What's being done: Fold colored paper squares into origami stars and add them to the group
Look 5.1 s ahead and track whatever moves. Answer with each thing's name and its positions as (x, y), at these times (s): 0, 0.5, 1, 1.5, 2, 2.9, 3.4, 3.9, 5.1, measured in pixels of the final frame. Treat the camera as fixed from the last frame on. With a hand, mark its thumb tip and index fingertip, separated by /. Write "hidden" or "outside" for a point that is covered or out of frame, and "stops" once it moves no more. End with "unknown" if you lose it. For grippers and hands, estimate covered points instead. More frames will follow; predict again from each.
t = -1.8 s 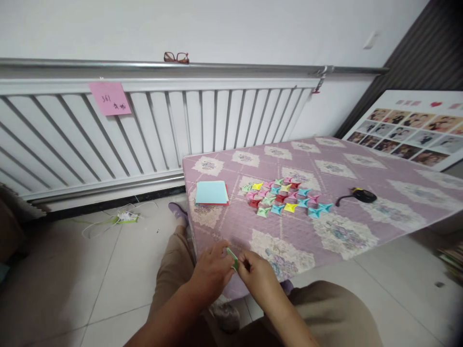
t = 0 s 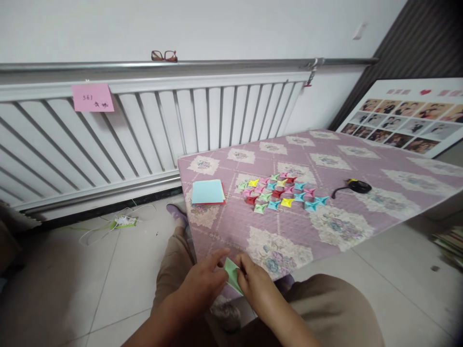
light green origami paper: (232, 274) (232, 278) (236, 284) (236, 273) (244, 252) (250, 245) (257, 250) (257, 253) (257, 257)
left hand: (221, 278)/(228, 282) (226, 282)/(232, 285) (227, 288)/(230, 295) (229, 279)/(228, 278) (247, 259)/(241, 251) (257, 253)/(252, 251) (260, 261)/(258, 258) (259, 259)/(259, 264) (252, 254)/(251, 255)
right hand: (240, 272)/(235, 270) (244, 283)/(235, 287) unknown

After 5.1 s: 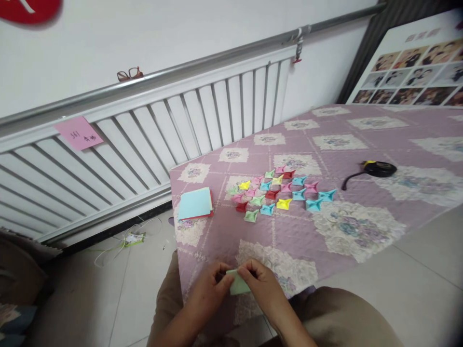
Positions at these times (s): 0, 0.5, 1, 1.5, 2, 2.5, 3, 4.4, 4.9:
light green origami paper: (237, 282) (238, 285) (240, 278) (230, 266) (224, 261) (234, 264) (238, 278) (232, 283) (232, 283)
left hand: (232, 278)/(233, 279) (230, 269)/(227, 282) (237, 290)/(236, 299) (231, 277)/(231, 286) (227, 272)/(225, 283) (234, 275)/(235, 281) (238, 288)/(239, 296) (224, 279)/(226, 278) (224, 277)/(224, 275)
right hand: (239, 266)/(244, 278) (238, 267)/(244, 278) (242, 264)/(246, 274) (239, 268)/(245, 280) (241, 268)/(246, 278) (236, 272)/(236, 279) (239, 267)/(239, 268) (236, 274)/(232, 274) (240, 277)/(238, 279)

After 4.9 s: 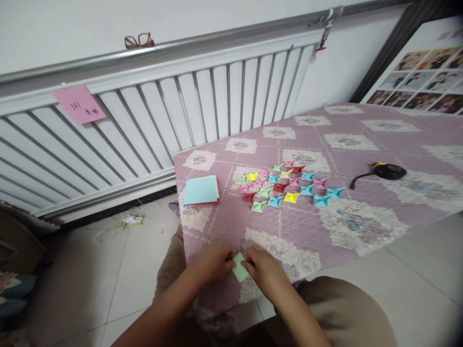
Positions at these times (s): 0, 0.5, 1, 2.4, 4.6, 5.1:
left hand: (232, 261)/(232, 260) (233, 263)/(232, 264) (230, 268)/(227, 270) (233, 289)/(237, 272) (228, 265)/(234, 262) unknown
right hand: (248, 262)/(247, 264) (246, 265)/(246, 269) (246, 270)/(244, 275) (242, 287)/(236, 270) (254, 276)/(251, 265) unknown

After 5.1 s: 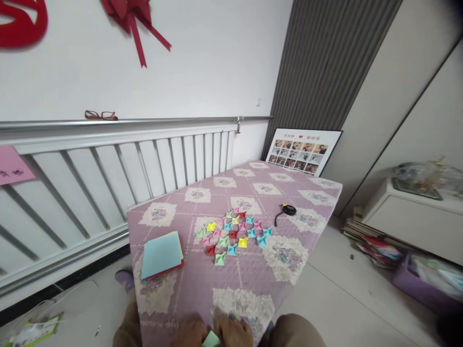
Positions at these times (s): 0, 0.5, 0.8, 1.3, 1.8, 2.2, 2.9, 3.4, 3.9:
light green origami paper: (210, 342) (209, 346) (203, 334) (199, 346) (199, 341) (198, 340) (198, 340) (199, 341) (201, 343)

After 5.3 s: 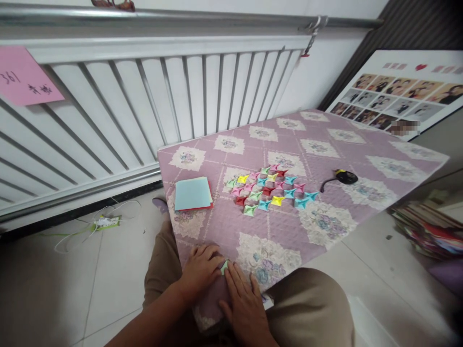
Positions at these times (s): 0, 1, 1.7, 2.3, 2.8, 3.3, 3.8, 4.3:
light green origami paper: (225, 267) (228, 268) (228, 269) (229, 271) (230, 270) (230, 276) (229, 274) (227, 274)
left hand: (220, 269)/(224, 259) (226, 296)/(226, 274) (219, 293)/(223, 274) (216, 277)/(221, 269) (221, 280)/(227, 273) (222, 272)/(224, 270) (230, 280)/(228, 269) (230, 280)/(229, 266)
right hand: (227, 297)/(223, 269) (236, 297)/(232, 272) (237, 294)/(234, 272) (240, 281)/(233, 274) (236, 277)/(234, 277) (237, 274)/(235, 277) (235, 280)/(234, 275) (232, 283)/(234, 282)

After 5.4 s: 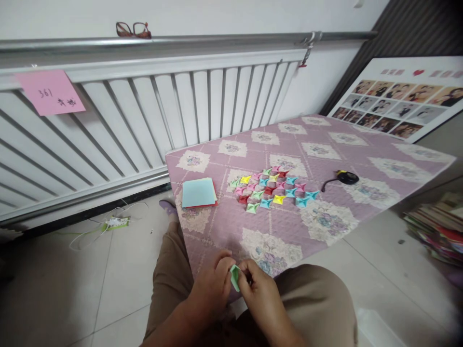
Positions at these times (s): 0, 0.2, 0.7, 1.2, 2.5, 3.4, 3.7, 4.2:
light green origami paper: (235, 277) (234, 278) (232, 274) (231, 274) (232, 275) (228, 270) (231, 274) (230, 268)
left hand: (228, 271)/(236, 268) (229, 276)/(236, 276) (226, 279)/(231, 284) (227, 279)/(230, 281) (229, 281)/(229, 290) (229, 273)/(231, 284) (227, 271)/(230, 272) (225, 264)/(227, 265)
right hand: (240, 270)/(241, 278) (239, 271)/(241, 280) (240, 274)/(232, 272) (233, 280)/(232, 286) (236, 265)/(238, 278) (232, 264)/(233, 274) (233, 266)/(235, 278) (237, 266)/(230, 263)

